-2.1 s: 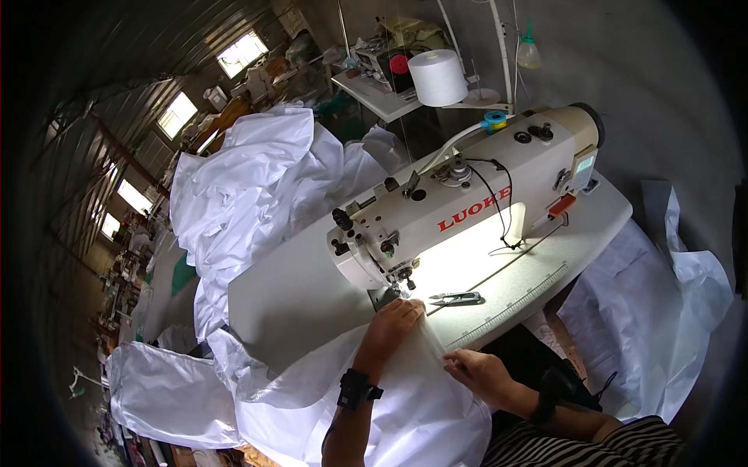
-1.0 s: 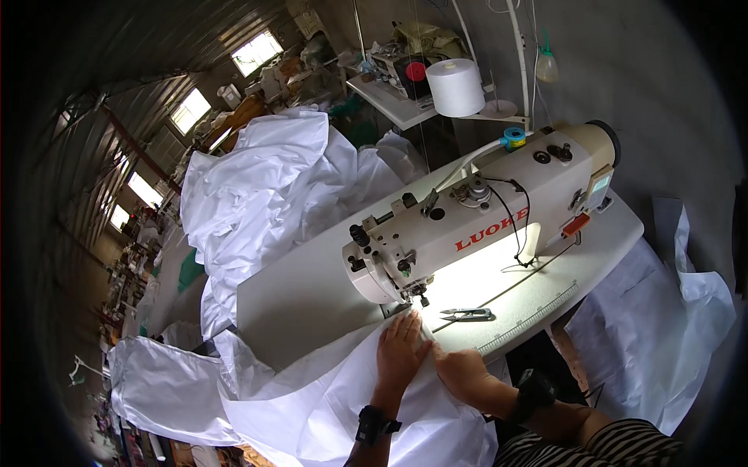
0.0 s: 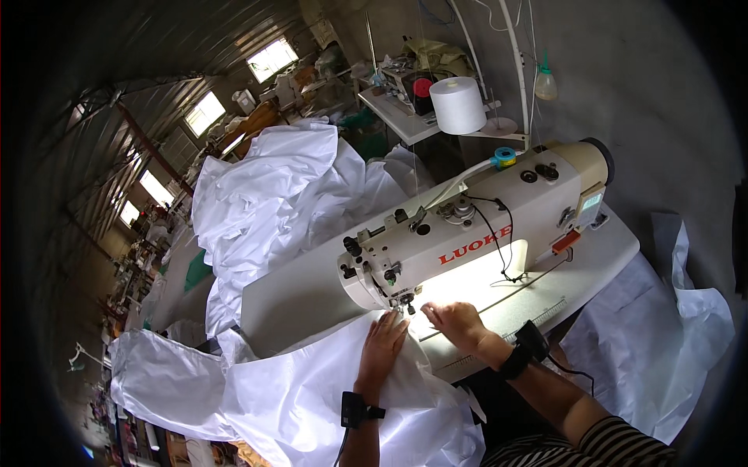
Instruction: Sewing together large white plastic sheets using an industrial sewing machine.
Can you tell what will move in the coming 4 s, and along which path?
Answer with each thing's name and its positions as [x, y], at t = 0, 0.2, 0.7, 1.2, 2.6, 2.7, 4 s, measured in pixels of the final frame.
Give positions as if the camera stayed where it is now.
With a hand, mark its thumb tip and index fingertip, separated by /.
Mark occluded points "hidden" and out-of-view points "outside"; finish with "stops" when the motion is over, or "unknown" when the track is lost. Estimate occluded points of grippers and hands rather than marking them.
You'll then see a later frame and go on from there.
large white plastic sheet: [345, 391] [342, 392] [337, 389] [349, 400] [350, 421] stops
left hand: [404, 334]/[407, 320] [405, 334]/[407, 322] [406, 342]/[409, 330] [433, 432]/[429, 427] outside outside outside
right hand: [425, 314]/[432, 314] [422, 295]/[430, 298] [422, 306]/[428, 306] [466, 428]/[471, 420] outside outside outside

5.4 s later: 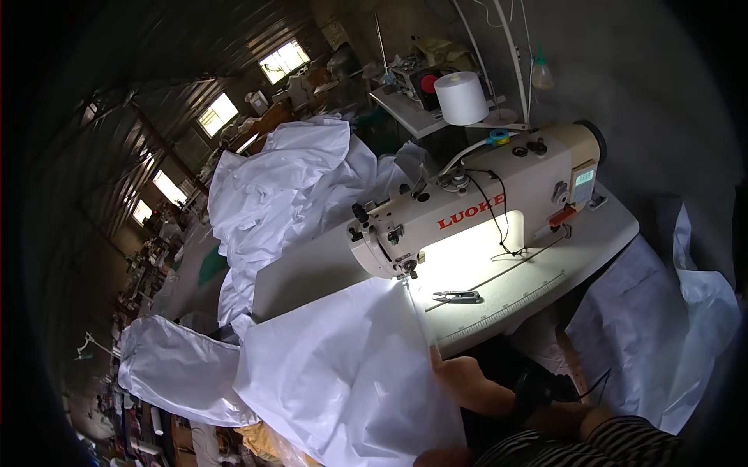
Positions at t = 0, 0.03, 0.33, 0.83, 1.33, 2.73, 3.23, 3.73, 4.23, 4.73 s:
large white plastic sheet: [345, 371] [342, 372] [333, 353] [338, 352] [341, 360] [350, 366] [349, 368] [344, 371] [348, 369] [334, 357]
left hand: [459, 457]/[460, 455] [453, 453]/[455, 453] [438, 406]/[441, 407] [438, 387]/[423, 365] [433, 440]/[427, 427] [411, 463]/[406, 461] outside/[435, 462] [429, 466]/[426, 465] [454, 466]/[454, 462] [463, 452]/[462, 452]
right hand: [449, 373]/[437, 343] [447, 372]/[437, 342] [438, 358]/[430, 332] [435, 339]/[437, 324] outside/[426, 463] outside/[443, 465] outside outside outside [441, 364]/[436, 336]

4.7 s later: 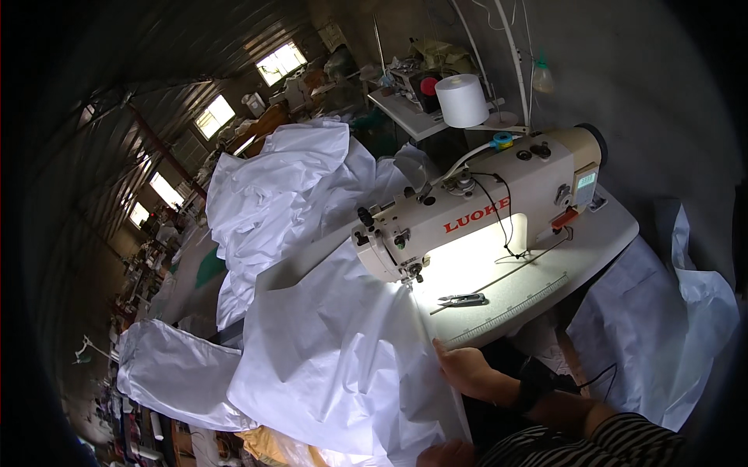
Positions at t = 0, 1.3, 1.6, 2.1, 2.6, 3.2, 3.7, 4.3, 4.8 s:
large white plastic sheet: [339, 362] [356, 356] [353, 356] [354, 356] [355, 357] [355, 356] [351, 359] [343, 352] [338, 350]
left hand: [470, 453]/[469, 453] [412, 404]/[397, 393] [404, 409]/[397, 401] [428, 432]/[426, 428] [392, 430]/[391, 428] [437, 440]/[435, 435] [449, 439]/[449, 431] [456, 433]/[460, 426] [450, 414]/[453, 402]
right hand: [446, 367]/[440, 339] [495, 401]/[487, 405] [472, 399]/[466, 386] [446, 458]/[445, 451] [428, 422]/[430, 418] outside outside [431, 409]/[418, 400] [437, 352]/[433, 329]

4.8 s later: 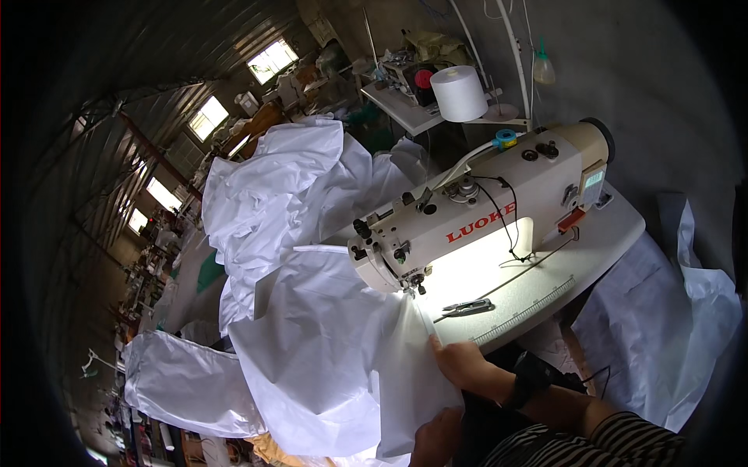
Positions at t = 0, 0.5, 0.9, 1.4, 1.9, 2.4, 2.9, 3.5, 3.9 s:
large white plastic sheet: [341, 362] [346, 363] [346, 357] [340, 353] [337, 352] [335, 349] [334, 355] [313, 358] [286, 331]
left hand: [457, 422]/[459, 411] [417, 436]/[399, 430] [382, 440]/[373, 435] [348, 397]/[343, 393] [352, 389]/[345, 381] [353, 379]/[344, 370] [448, 409]/[422, 398] [392, 448]/[383, 427] [372, 464]/[367, 454]
right hand: [442, 358]/[437, 335] [476, 382]/[462, 360] [464, 392]/[450, 366] [431, 334]/[419, 312] [436, 328]/[423, 311] [433, 323]/[421, 306] [436, 337]/[435, 327] [377, 416]/[367, 406] [369, 418]/[362, 407]

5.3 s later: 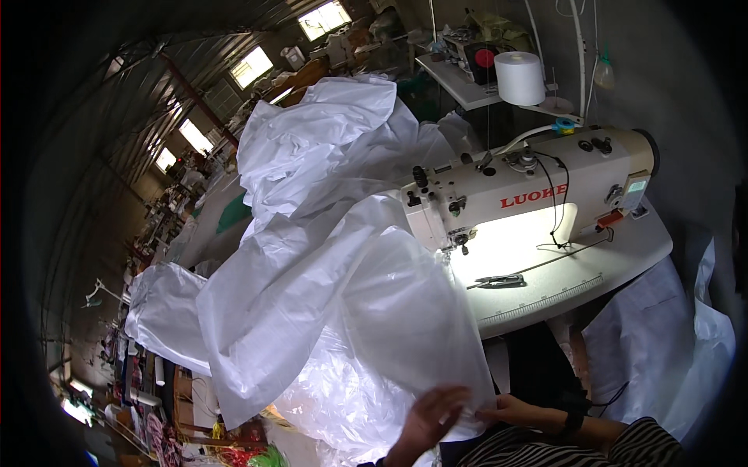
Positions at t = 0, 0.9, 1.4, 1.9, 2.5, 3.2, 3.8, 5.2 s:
large white plastic sheet: [356, 315] [363, 314] [350, 311] [363, 333] [381, 341] [382, 343] [384, 340] [366, 332]
left hand: [460, 412]/[463, 394] [487, 413]/[489, 405] [287, 321]/[293, 317] [468, 441]/[469, 437] [404, 364]/[396, 342] [455, 301]/[457, 282] [456, 302]/[457, 285] [448, 292]/[451, 275]
right hand: [481, 412]/[472, 411] [484, 383]/[493, 354] [479, 375]/[480, 376] [491, 384]/[496, 362] [495, 394]/[499, 397] [493, 358]/[483, 349] [497, 367]/[498, 341] [468, 311]/[460, 292]

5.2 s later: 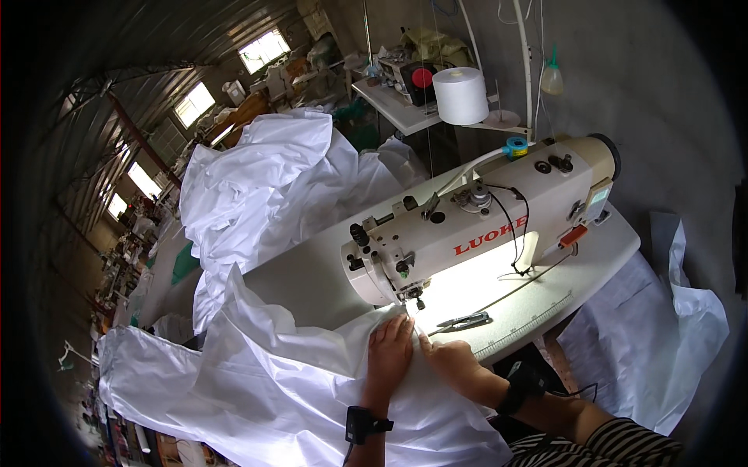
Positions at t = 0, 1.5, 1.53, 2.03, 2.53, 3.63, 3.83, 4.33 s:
large white plastic sheet: [333, 391] [319, 369] [319, 369] [334, 387] [330, 383] [336, 394] [335, 394] [326, 389]
left hand: [410, 338]/[410, 321] [382, 300]/[384, 291] [381, 304]/[383, 295] [442, 453]/[418, 432] [361, 463]/[360, 462] outside outside outside
right hand: [435, 352]/[423, 334] [427, 345]/[422, 328] [428, 345]/[426, 330] outside [461, 446]/[454, 435] outside outside outside

